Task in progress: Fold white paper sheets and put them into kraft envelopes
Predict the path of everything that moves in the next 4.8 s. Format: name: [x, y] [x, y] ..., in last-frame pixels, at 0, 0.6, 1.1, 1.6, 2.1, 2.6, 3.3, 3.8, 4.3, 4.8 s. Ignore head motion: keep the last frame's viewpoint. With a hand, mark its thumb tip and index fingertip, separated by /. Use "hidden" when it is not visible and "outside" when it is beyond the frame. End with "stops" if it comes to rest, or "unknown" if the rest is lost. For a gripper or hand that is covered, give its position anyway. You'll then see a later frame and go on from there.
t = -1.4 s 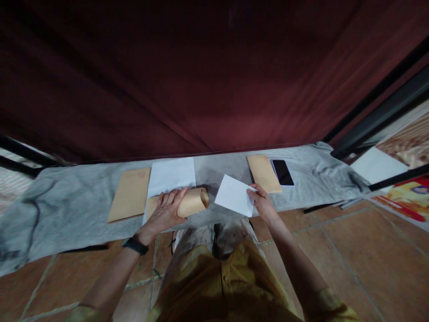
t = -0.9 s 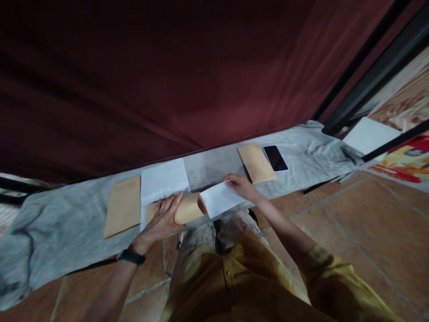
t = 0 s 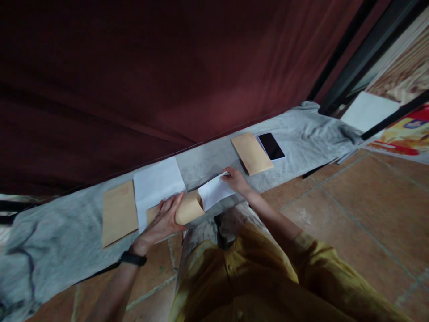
folded white paper sheet: [216, 191] [214, 193] [206, 197] [203, 194] [204, 194] [207, 194] hidden hidden hidden hidden
kraft envelope: [183, 210] [182, 208] [184, 207] [185, 206] [186, 204] [188, 203] [208, 174] [206, 177] stops
left hand: [185, 226]/[181, 194] [186, 224]/[181, 193] [188, 224]/[182, 192] [188, 222]/[183, 191] [190, 220]/[186, 190] [191, 219]/[187, 189] [214, 196]/[210, 195] [210, 199]/[205, 196] [209, 201]/[203, 193] [213, 206]/[215, 200]
right hand: [222, 178]/[221, 176] [226, 183]/[226, 185] [210, 198]/[207, 201] [207, 202]/[205, 203] [207, 202]/[206, 202] [211, 201]/[211, 193] [218, 194]/[222, 193] [231, 195]/[232, 190] [226, 202]/[219, 196] [225, 198]/[221, 196]

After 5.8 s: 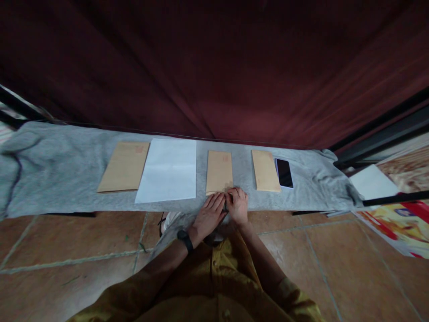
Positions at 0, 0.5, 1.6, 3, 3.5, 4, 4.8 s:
left hand: [224, 212]/[226, 198] [221, 215]/[225, 200] [213, 210]/[221, 196] [209, 210]/[217, 194] [206, 211]/[213, 196] [228, 210]/[225, 192] [218, 212]/[213, 194]
right hand: [228, 194]/[227, 194] [227, 202]/[223, 194] [222, 209]/[220, 196] [212, 206]/[214, 192] [222, 206]/[224, 192] [224, 208]/[223, 193] [226, 206]/[228, 193]

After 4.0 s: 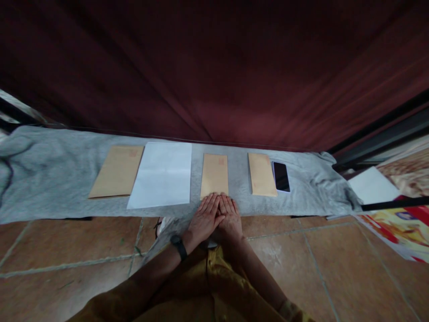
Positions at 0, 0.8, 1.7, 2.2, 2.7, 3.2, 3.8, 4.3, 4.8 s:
left hand: [223, 216]/[220, 197] [213, 218]/[208, 199] [205, 213]/[213, 199] [206, 213]/[214, 199] [206, 211]/[215, 198] [203, 212]/[210, 199] [205, 197]/[202, 188] [214, 194]/[210, 196] [216, 194]/[210, 198]
right hand: [219, 213]/[218, 198] [221, 212]/[223, 198] [219, 212]/[220, 198] [218, 213]/[218, 199] [219, 211]/[219, 198] [223, 211]/[224, 197] [223, 210]/[226, 197] [223, 207]/[224, 195] [221, 198]/[219, 193]

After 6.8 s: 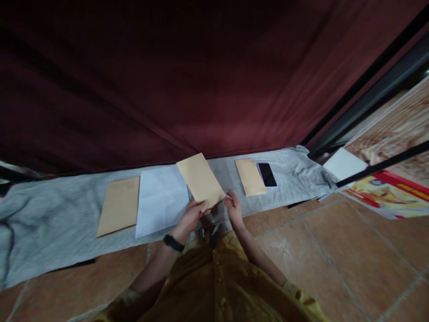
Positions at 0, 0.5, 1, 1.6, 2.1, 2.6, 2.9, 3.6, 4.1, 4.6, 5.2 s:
kraft envelope: [201, 182] [211, 185] [211, 188] [216, 177] [208, 187] [211, 189] stops
left hand: [210, 202]/[207, 198] [210, 206]/[206, 203] [207, 208]/[205, 206] [212, 199]/[208, 196] unknown

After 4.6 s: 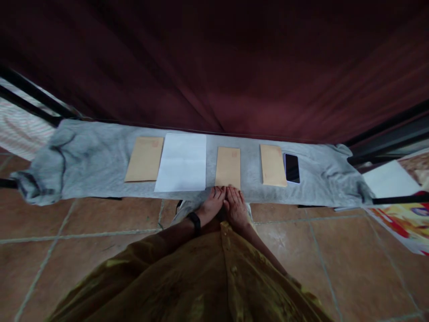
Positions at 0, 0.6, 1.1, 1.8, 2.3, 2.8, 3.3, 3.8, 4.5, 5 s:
right hand: [225, 202]/[226, 189] [223, 201]/[225, 188] [235, 202]/[237, 188] [231, 203]/[235, 188] [232, 203]/[235, 189] [233, 202]/[235, 189] [263, 186]/[271, 176] [262, 183]/[270, 177] [231, 198]/[229, 187] [231, 201]/[231, 189]

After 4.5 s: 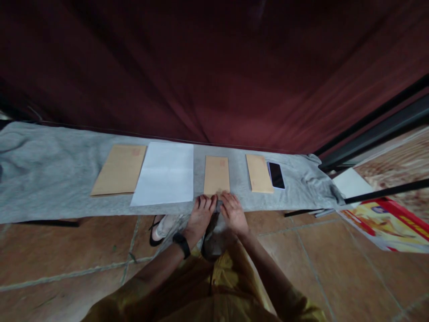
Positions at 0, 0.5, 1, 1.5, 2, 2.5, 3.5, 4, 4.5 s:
right hand: [223, 207]/[220, 196] [222, 211]/[222, 198] [220, 209]/[220, 197] [219, 210]/[220, 197] [220, 211]/[220, 198] [224, 212]/[225, 200] [222, 213]/[223, 199] [226, 212]/[226, 200] [228, 195]/[229, 194]

